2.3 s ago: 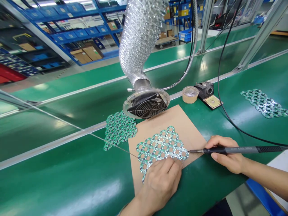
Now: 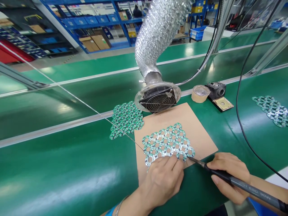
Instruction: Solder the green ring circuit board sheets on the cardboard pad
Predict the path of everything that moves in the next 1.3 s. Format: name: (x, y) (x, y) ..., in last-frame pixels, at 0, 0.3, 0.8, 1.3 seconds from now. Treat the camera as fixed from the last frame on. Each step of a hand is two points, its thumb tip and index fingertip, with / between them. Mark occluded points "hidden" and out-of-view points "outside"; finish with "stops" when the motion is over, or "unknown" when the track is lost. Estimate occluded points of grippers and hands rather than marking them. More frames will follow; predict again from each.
black and gray soldering iron: (238, 182) (238, 182) (238, 180) (238, 176)
long silver solder wire: (98, 113) (99, 114) (97, 114) (93, 120)
left hand: (181, 166)/(180, 170) (181, 166)/(179, 172) (180, 166)/(182, 166) (172, 174)/(178, 171)

